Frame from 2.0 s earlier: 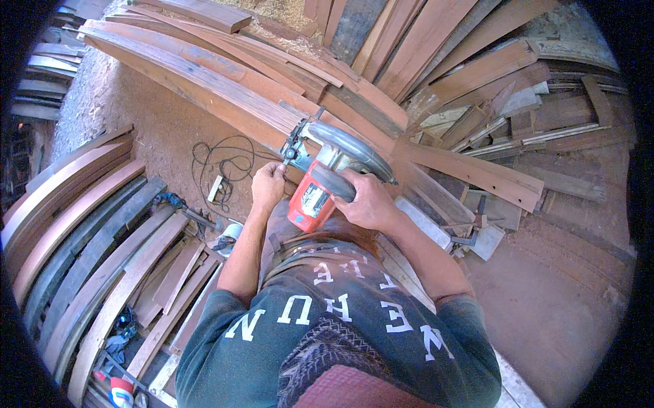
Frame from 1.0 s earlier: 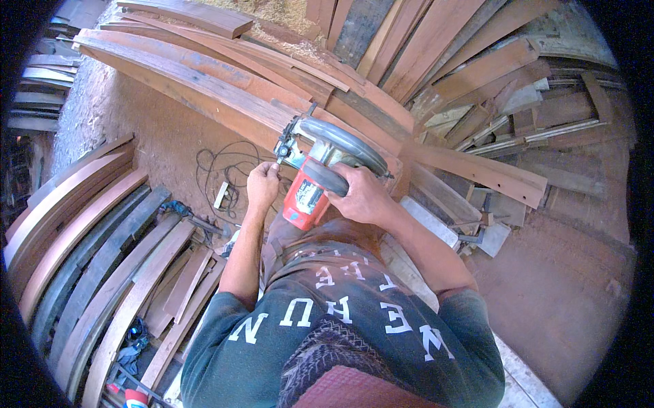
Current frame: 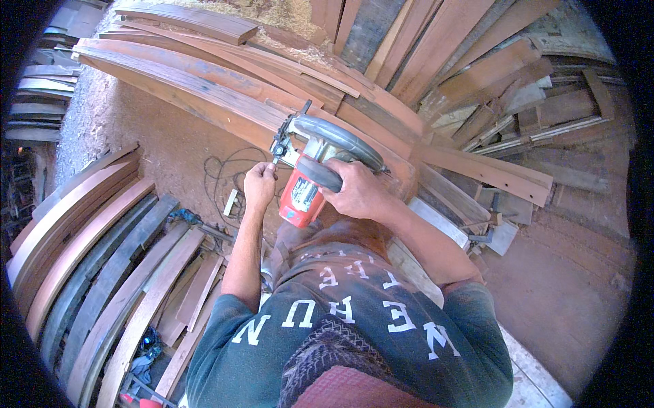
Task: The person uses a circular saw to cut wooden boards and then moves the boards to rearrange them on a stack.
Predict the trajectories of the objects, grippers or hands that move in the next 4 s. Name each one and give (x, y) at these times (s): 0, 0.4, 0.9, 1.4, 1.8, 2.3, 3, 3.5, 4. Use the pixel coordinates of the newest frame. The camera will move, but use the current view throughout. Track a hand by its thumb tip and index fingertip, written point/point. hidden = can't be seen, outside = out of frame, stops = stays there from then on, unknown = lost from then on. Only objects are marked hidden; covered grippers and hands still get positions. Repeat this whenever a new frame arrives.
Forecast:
red and grey circular saw: (319, 166) (317, 166) (317, 165) (315, 164) (316, 163) (317, 160) (313, 158) (312, 156) (304, 156)
left hand: (270, 164)/(274, 169) (269, 164)/(272, 169) (268, 163)/(272, 168) (268, 161)/(272, 166) (268, 161)/(271, 166) (269, 159)/(272, 163) (267, 157)/(270, 159) (264, 156)/(266, 161) (260, 153)/(264, 156)

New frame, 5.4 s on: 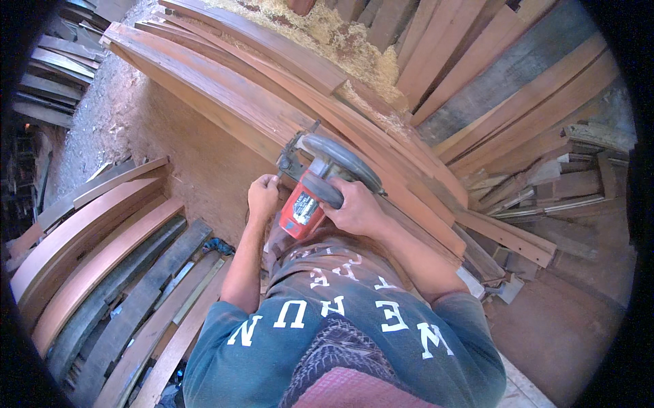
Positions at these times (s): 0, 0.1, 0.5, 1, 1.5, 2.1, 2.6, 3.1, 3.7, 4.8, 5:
red and grey circular saw: (320, 182) (319, 181) (306, 172) (291, 164) (279, 156) (266, 148) (258, 141) (255, 131) (243, 124) (226, 113) (222, 111)
left hand: (275, 177)/(276, 180) (274, 177)/(275, 180) (262, 169)/(265, 173) (250, 161)/(253, 165) (241, 154)/(245, 159) (232, 147)/(236, 151) (226, 141)/(231, 146) (224, 135)/(228, 139) (215, 128)/(219, 133) (202, 118)/(207, 123) (200, 117)/(204, 121)
right hand: (324, 204)/(324, 189) (322, 203)/(321, 188) (307, 193)/(308, 179) (286, 181)/(287, 167) (271, 170)/(273, 157) (255, 158)/(257, 146) (246, 150)/(248, 138) (241, 139)/(244, 128) (226, 129)/(231, 120) (207, 114)/(212, 105) (203, 112)/(208, 103)

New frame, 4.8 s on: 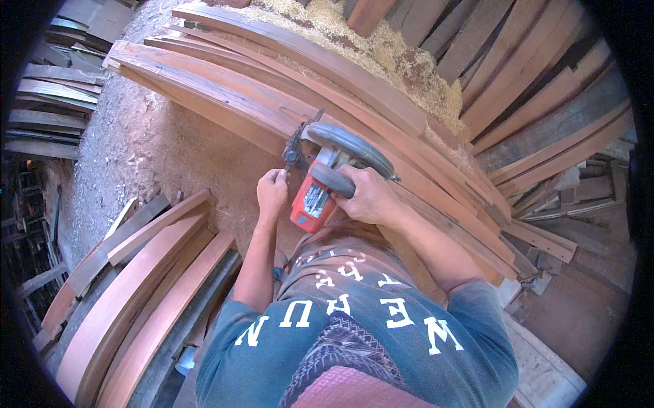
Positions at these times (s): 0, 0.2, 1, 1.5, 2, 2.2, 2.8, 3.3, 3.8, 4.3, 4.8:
red and grey circular saw: (330, 173) (324, 171) (305, 163) (294, 157) (285, 149) (280, 146) (271, 138) (257, 136) (245, 133) (241, 130) (235, 125)
left hand: (282, 171)/(285, 173) (278, 169)/(281, 171) (262, 162)/(266, 165) (253, 158)/(258, 161) (246, 150)/(251, 154) (243, 149)/(248, 152) (235, 142)/(239, 146) (225, 140)/(230, 143) (217, 137)/(222, 140) (212, 134)/(217, 138) (207, 131)/(213, 134)
right hand: (336, 195)/(335, 180) (329, 192)/(327, 177) (306, 182)/(305, 166) (292, 177)/(291, 160) (279, 164)/(279, 150) (276, 161)/(275, 148) (263, 152)/(261, 137) (248, 149)/(248, 135) (236, 145)/(237, 132) (229, 141)/(230, 128) (222, 135)/(224, 123)

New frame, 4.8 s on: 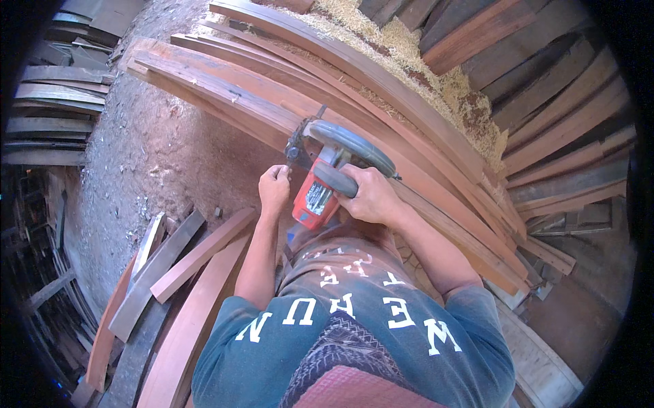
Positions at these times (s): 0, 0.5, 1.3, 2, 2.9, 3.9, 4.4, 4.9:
red and grey circular saw: (331, 171) (323, 163) (309, 150) (295, 144) (278, 136) (257, 121) (243, 114) (231, 108)
left hand: (284, 167)/(288, 169) (277, 161)/(281, 164) (265, 150)/(269, 153) (254, 146)/(258, 148) (240, 138)/(245, 141) (225, 128)/(230, 132) (215, 122)/(219, 125) (206, 117)/(211, 120)
right hand: (339, 194)/(339, 180) (329, 183)/(326, 167) (312, 167)/(311, 152) (295, 159)/(293, 146) (274, 150)/(276, 137) (247, 132)/(248, 123) (229, 123)/(232, 113) (216, 115)/(218, 104)

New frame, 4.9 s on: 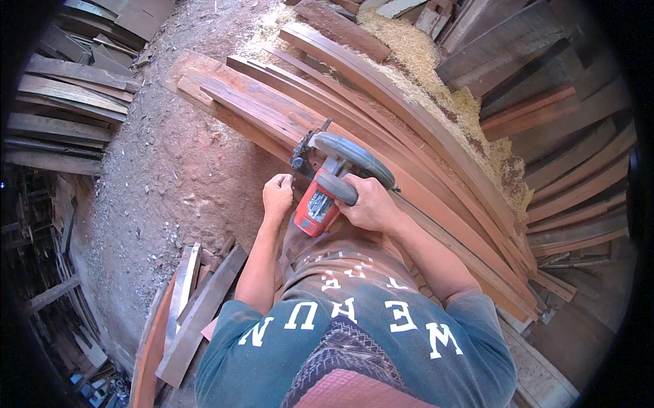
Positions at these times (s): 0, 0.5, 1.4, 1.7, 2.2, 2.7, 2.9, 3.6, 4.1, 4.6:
red and grey circular saw: (333, 180) (321, 174) (302, 162) (294, 158) (283, 151) (274, 146) (271, 142) (252, 137) (244, 134) (231, 129)
left hand: (288, 175)/(291, 178) (279, 170)/(282, 173) (264, 161)/(267, 164) (256, 157)/(261, 161) (249, 152)/(253, 155) (241, 146)/(245, 150) (239, 145)/(243, 149) (226, 141)/(229, 144) (220, 139)/(224, 141) (207, 133)/(213, 136)
right hand: (339, 202)/(338, 188) (326, 195)/(324, 181) (301, 181)/(300, 167) (292, 175)/(291, 162) (278, 167)/(278, 154) (266, 158)/(266, 147) (261, 154)/(262, 143) (240, 147)/(241, 137) (232, 143)/(233, 131) (217, 139)/(221, 128)

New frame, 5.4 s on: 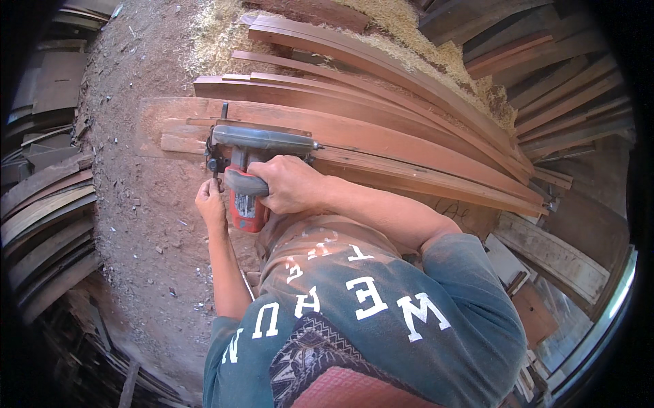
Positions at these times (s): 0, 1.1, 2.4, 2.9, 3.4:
red and grey circular saw: (248, 169) (219, 165) (474, 224) (478, 233) (485, 227)
long narrow reddish wood strip: (342, 151) (342, 151) (408, 144) (417, 128) (422, 116)
left hand: (213, 179)/(218, 179) (190, 176)/(196, 176) (325, 127)/(323, 107) (313, 102)/(315, 92) (378, 133)/(375, 128)
right hand: (265, 196)/(259, 183) (220, 188)/(219, 176) (478, 235)/(486, 222) (485, 247)/(489, 242) (495, 242)/(497, 241)

